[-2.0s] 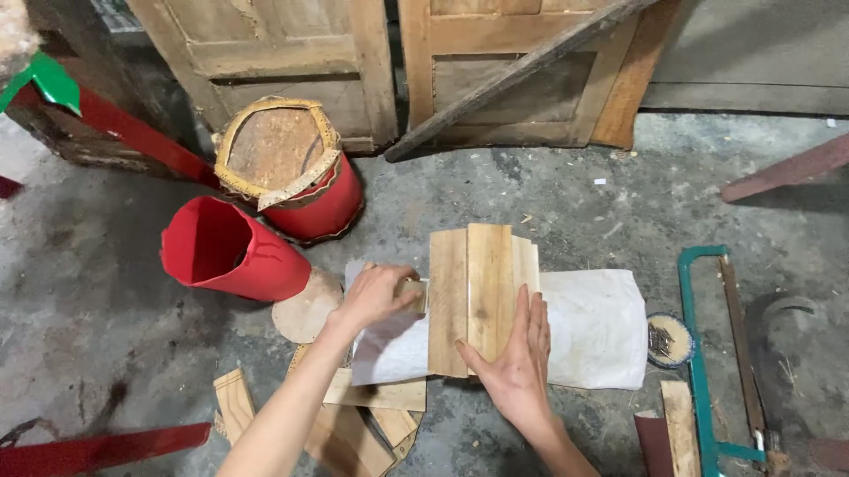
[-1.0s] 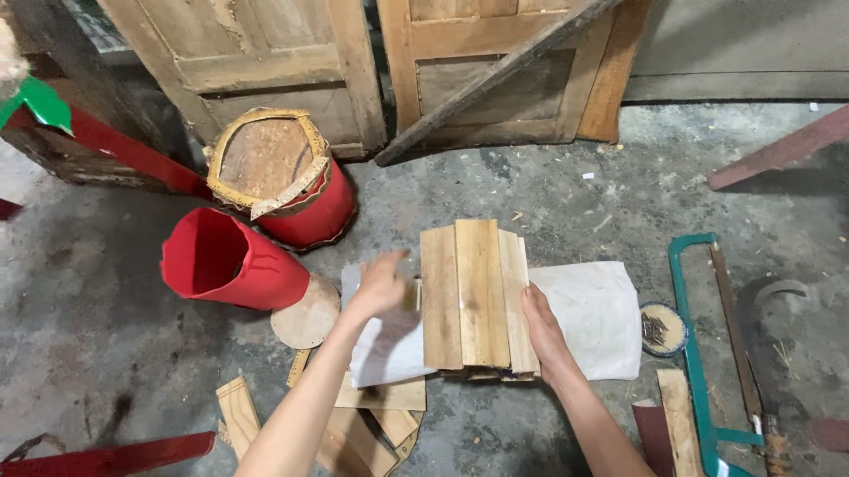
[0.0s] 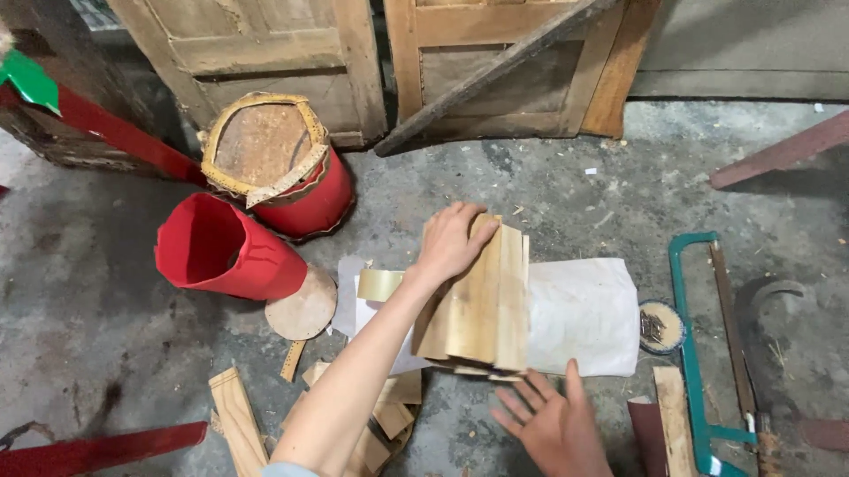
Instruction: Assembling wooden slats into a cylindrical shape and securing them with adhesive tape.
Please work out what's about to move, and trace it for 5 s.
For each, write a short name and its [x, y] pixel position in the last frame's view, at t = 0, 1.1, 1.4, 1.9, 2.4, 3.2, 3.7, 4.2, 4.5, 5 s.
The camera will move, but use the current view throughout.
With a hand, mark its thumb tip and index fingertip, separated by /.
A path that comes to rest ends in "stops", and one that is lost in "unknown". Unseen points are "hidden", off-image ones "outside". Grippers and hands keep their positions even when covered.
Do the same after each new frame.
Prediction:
bundle of taped wooden slats: [474, 294] [467, 305] [466, 304] [466, 307] [465, 305] [472, 301] [473, 305] [496, 304] [511, 306] [511, 309]
roll of clear packing tape: [381, 285] [381, 285] [381, 285] [381, 285] [381, 285] [385, 294] [392, 294] [412, 295] [417, 296] [423, 301]
left hand: [493, 223]/[481, 210] [486, 227]/[474, 231] [481, 228]/[472, 230] [482, 228]/[471, 234] [470, 232]/[464, 217] [373, 316]/[346, 268] [400, 313]/[404, 306] [418, 302]/[435, 303] [437, 307]/[438, 296] [451, 313]/[445, 299]
right hand: [573, 360]/[524, 375] [512, 358]/[470, 361] [512, 360]/[468, 368] [511, 393]/[459, 411] [463, 343]/[508, 297] [476, 335]/[523, 293] [497, 327]/[527, 293] [532, 327]/[547, 295] [558, 331]/[558, 300] [564, 330]/[559, 300]

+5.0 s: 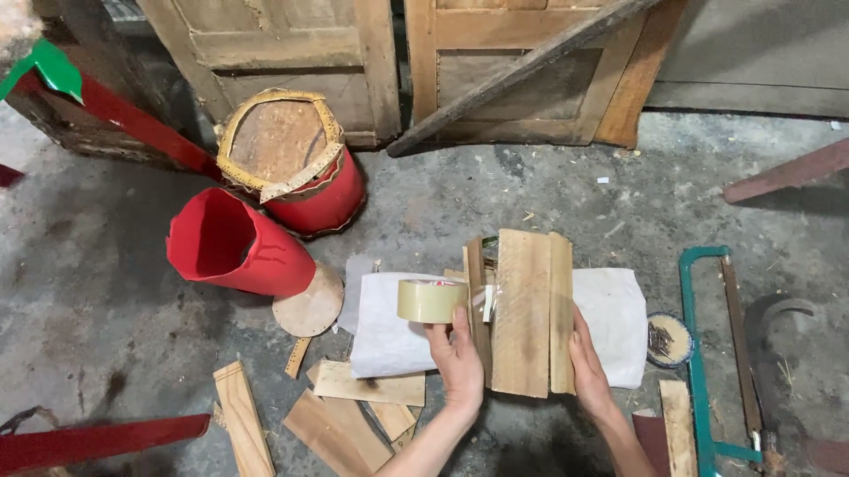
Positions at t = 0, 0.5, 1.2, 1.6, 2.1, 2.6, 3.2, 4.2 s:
bundle of taped wooden slats: [520, 313] [536, 313] [542, 315] stops
roll of clear packing tape: [432, 301] [453, 297] [475, 305] [478, 306] [483, 310] [490, 313] [489, 313] [437, 318]
left hand: [462, 314]/[455, 299] [487, 315]/[487, 306] [500, 320]/[494, 310] [466, 292]/[437, 263] [483, 319]/[480, 309] [503, 322]/[502, 302] [507, 320]/[505, 301] [474, 318]/[437, 317]
right hand: [574, 337]/[569, 305] [606, 335]/[625, 304] [531, 347]/[583, 296] [533, 345]/[583, 296] [542, 341]/[588, 296] [546, 337]/[587, 295] [547, 338]/[586, 295] [559, 341]/[595, 301]

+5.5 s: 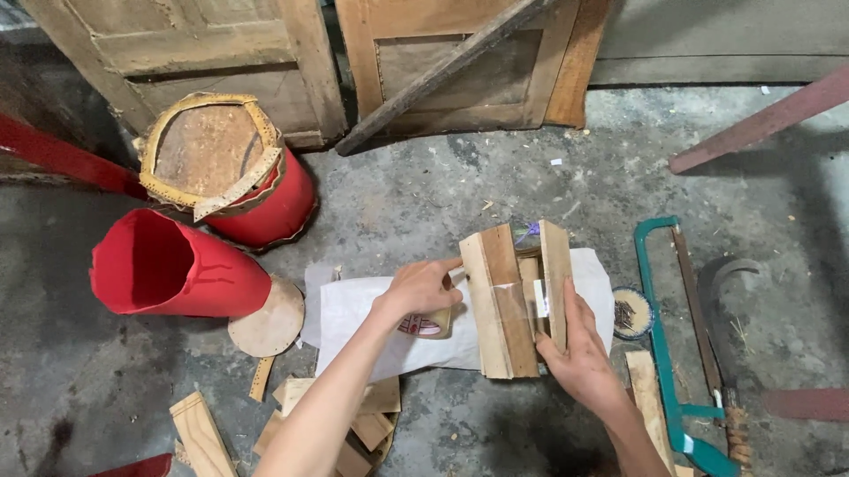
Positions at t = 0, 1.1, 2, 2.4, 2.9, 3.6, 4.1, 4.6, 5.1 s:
bundle of taped wooden slats: [519, 301] [462, 292] [450, 294] [447, 294] [445, 293] [452, 291] stops
roll of clear packing tape: [424, 318] [380, 349] [367, 351] [363, 349] stops
left hand: [450, 296]/[461, 260] [413, 305]/[400, 268] [395, 299]/[388, 271] [404, 292]/[388, 274] [396, 295]/[388, 273] stops
right hand: [542, 341]/[569, 283] [506, 314]/[503, 255] [472, 329]/[488, 332] [471, 328]/[487, 333] [474, 329]/[484, 326] [504, 332]/[470, 353] [488, 330]/[464, 340] [476, 328]/[470, 335] [475, 335]/[469, 338]

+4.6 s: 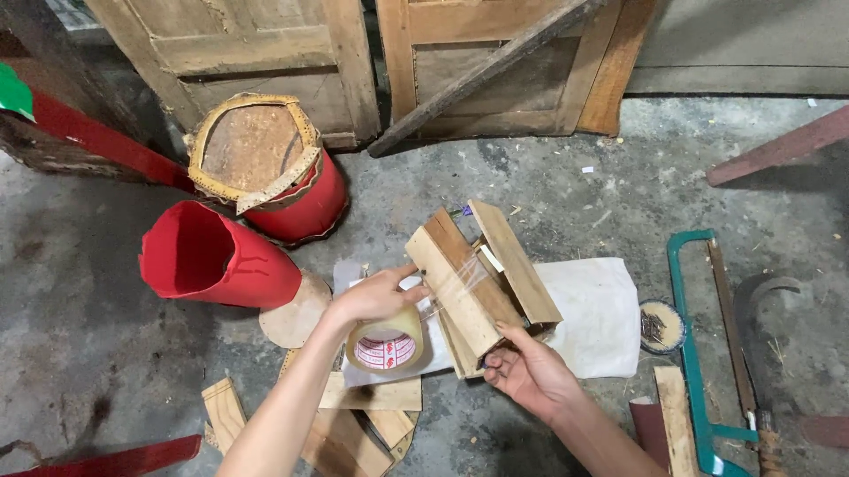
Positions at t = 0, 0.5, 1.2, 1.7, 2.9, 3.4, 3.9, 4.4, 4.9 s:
right hand: [502, 327]/[495, 334] [501, 334]/[494, 337] [495, 336]/[493, 347] [505, 338]/[497, 349] [494, 353]/[479, 350] [488, 355]/[480, 339] [491, 354]/[481, 347] [510, 341]/[490, 329] [510, 339]/[488, 326]

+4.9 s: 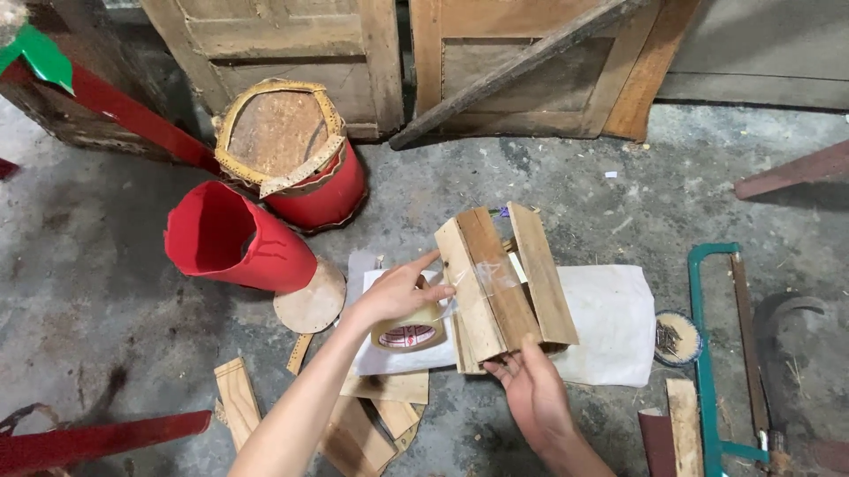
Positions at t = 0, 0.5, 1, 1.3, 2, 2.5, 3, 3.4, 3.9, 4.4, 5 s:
left hand: [452, 293]/[435, 252] [453, 293]/[436, 251] [456, 294]/[437, 251] [452, 294]/[436, 253] [450, 294]/[433, 253] [449, 296]/[434, 254] [447, 301]/[434, 259] [446, 307]/[436, 259] [445, 318]/[435, 268] stops
right hand: [528, 341]/[505, 326] [554, 334]/[520, 328] [556, 334]/[523, 327] [552, 337]/[531, 327] [557, 335]/[530, 330] [552, 338]/[532, 329] [539, 335]/[522, 327] [539, 341]/[517, 335] [527, 265]/[567, 217] [472, 249]/[503, 216] [458, 251]/[505, 203]

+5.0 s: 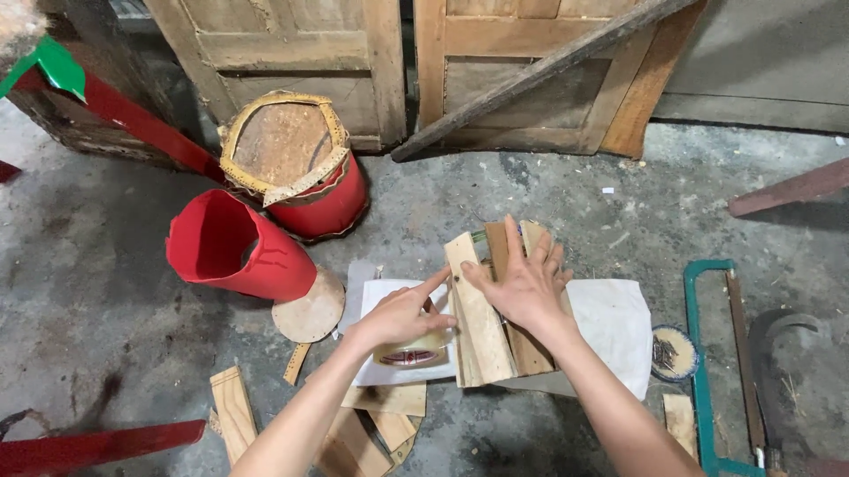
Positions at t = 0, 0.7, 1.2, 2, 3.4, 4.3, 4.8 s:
roll of clear packing tape: [409, 347] [419, 341] [415, 344] [407, 323] [419, 324] [404, 330] [416, 344]
left hand: [453, 325]/[445, 272] [462, 324]/[453, 263] [460, 323]/[454, 262] [440, 298]/[442, 303] [455, 299]/[456, 292] [434, 305]/[448, 289] [446, 312]/[456, 303]
right hand: [461, 260]/[508, 214] [462, 272]/[503, 214] [469, 264]/[506, 215] [476, 261]/[512, 217] [524, 242]/[533, 217] [518, 321]/[552, 278] [541, 312]/[557, 264]

